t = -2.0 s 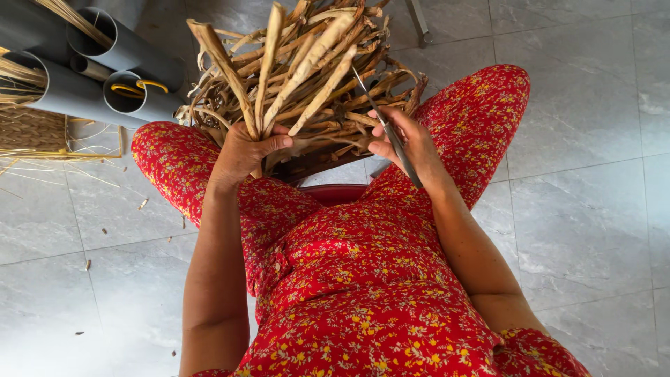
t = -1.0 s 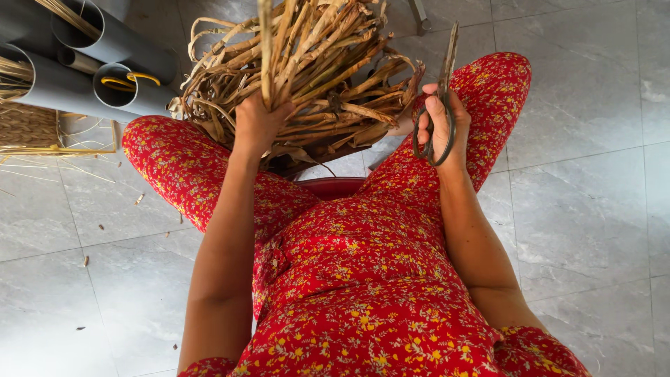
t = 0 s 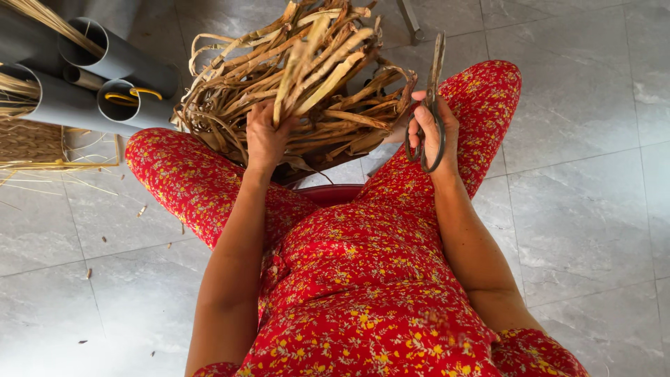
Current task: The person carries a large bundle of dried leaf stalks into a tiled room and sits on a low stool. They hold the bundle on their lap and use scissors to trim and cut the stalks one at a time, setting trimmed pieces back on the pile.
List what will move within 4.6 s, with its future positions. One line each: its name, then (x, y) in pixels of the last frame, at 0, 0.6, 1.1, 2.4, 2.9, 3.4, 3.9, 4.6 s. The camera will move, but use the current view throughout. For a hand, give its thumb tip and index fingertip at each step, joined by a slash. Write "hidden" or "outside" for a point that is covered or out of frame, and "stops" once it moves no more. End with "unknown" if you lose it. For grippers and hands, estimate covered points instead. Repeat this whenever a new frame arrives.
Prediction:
metal scissors: (430, 103) (391, 117) (400, 118) (425, 105) (400, 118) (394, 119) (391, 123) (397, 118)
bunch of pale dried stalks: (309, 75) (293, 88) (313, 96) (310, 76) (293, 87) (294, 93) (292, 91) (303, 91)
left hand: (294, 118)/(284, 108) (293, 136)/(288, 120) (302, 143)/(292, 129) (303, 126)/(291, 112) (294, 133)/(289, 126) (294, 139)/(294, 135) (291, 140)/(291, 135) (297, 138)/(291, 132)
right hand: (418, 108)/(415, 98) (373, 137)/(377, 106) (382, 135)/(387, 112) (410, 114)/(409, 102) (385, 131)/(388, 107) (380, 134)/(383, 110) (377, 140)/(380, 116) (383, 133)/(387, 111)

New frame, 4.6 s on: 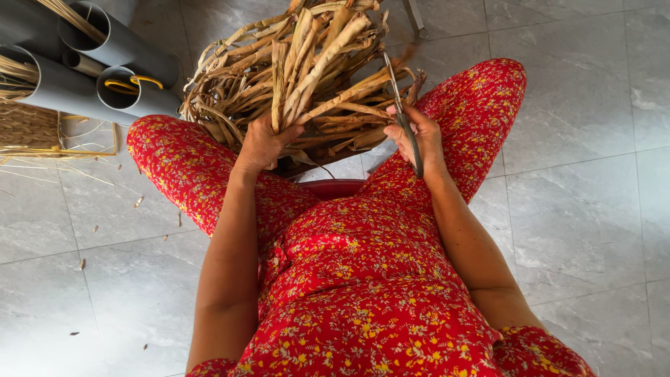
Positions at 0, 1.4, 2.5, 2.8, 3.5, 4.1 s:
metal scissors: (401, 114) (419, 105) (401, 115) (402, 115) (418, 99) (315, 98)
bunch of pale dried stalks: (307, 84) (298, 44) (311, 86) (311, 84) (339, 108) (177, 60)
left hand: (299, 131)/(293, 125) (286, 95)/(272, 83) (297, 131)/(289, 112) (297, 128)/(291, 110) (317, 142)/(311, 125) (226, 81)/(232, 79)
right hand: (386, 129)/(390, 107) (408, 112)/(405, 101) (384, 128)/(389, 111) (387, 130)/(390, 112) (389, 113)/(400, 92) (317, 126)/(319, 87)

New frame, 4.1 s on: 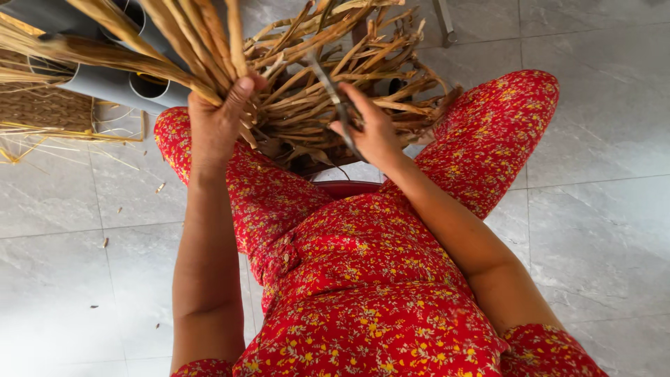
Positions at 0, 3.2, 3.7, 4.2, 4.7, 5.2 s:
metal scissors: (335, 98) (230, 107) (230, 100) (217, 98) (287, 109) (365, 77)
bunch of pale dried stalks: (204, 58) hidden hidden (105, 37) (112, 38) (312, 83)
right hand: (335, 126)/(340, 88) (241, 129)/(237, 92) (248, 136)/(249, 97) (229, 135)/(233, 89) (280, 129)/(284, 101) (347, 76)/(326, 42)

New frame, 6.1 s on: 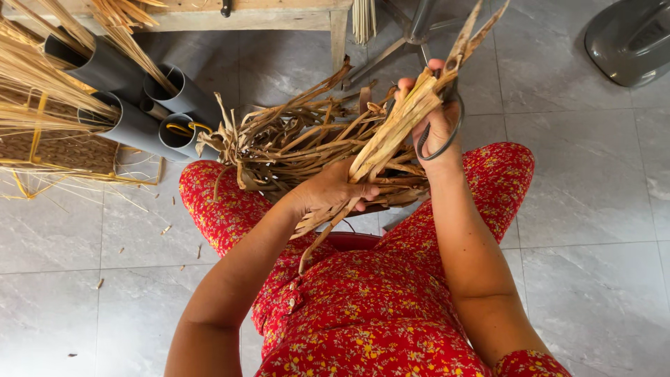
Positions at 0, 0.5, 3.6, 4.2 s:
metal scissors: (450, 86) (446, 79) (453, 80) (467, 102)
bunch of pale dried stalks: (379, 149) (364, 155) hidden hidden
small bunch of brown ragged stalks: hidden hidden (318, 72) (308, 100)
left hand: (378, 193)/(376, 175) (369, 188)/(371, 171) (290, 42)/(291, 37) (295, 116)/(293, 101)
right hand: (434, 99)/(433, 65) (436, 92)/(434, 60) (444, 82)/(442, 78) (463, 94)/(460, 89)

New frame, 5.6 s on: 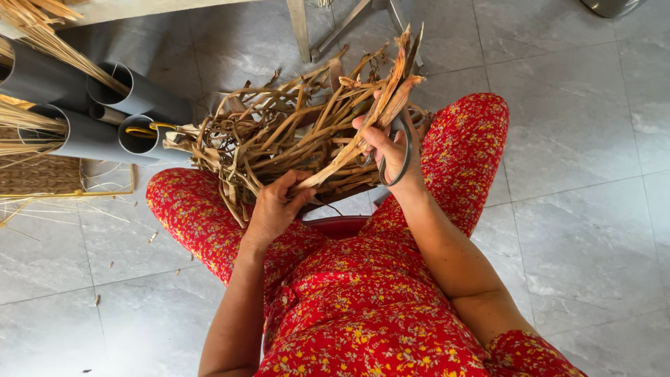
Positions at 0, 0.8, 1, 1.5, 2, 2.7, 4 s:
metal scissors: (398, 117) (424, 125) (416, 167) (386, 196) (389, 195) (396, 196) (400, 194)
small bunch of brown ragged stalks: (356, 145) (345, 139) (337, 132) (341, 139) (346, 143) (344, 144) (345, 155)
left hand: (315, 189)/(309, 174) (328, 174)/(322, 167) (324, 166)/(316, 161) (333, 173)/(321, 159) (331, 174)/(326, 165) (336, 176)/(329, 164) (341, 182)/(341, 175)
right hand: (370, 131)/(379, 97) (396, 149)/(399, 121) (400, 187)/(399, 156) (373, 218)/(375, 184) (372, 215)/(377, 182) (377, 214)/(385, 184) (382, 209)/(391, 182)

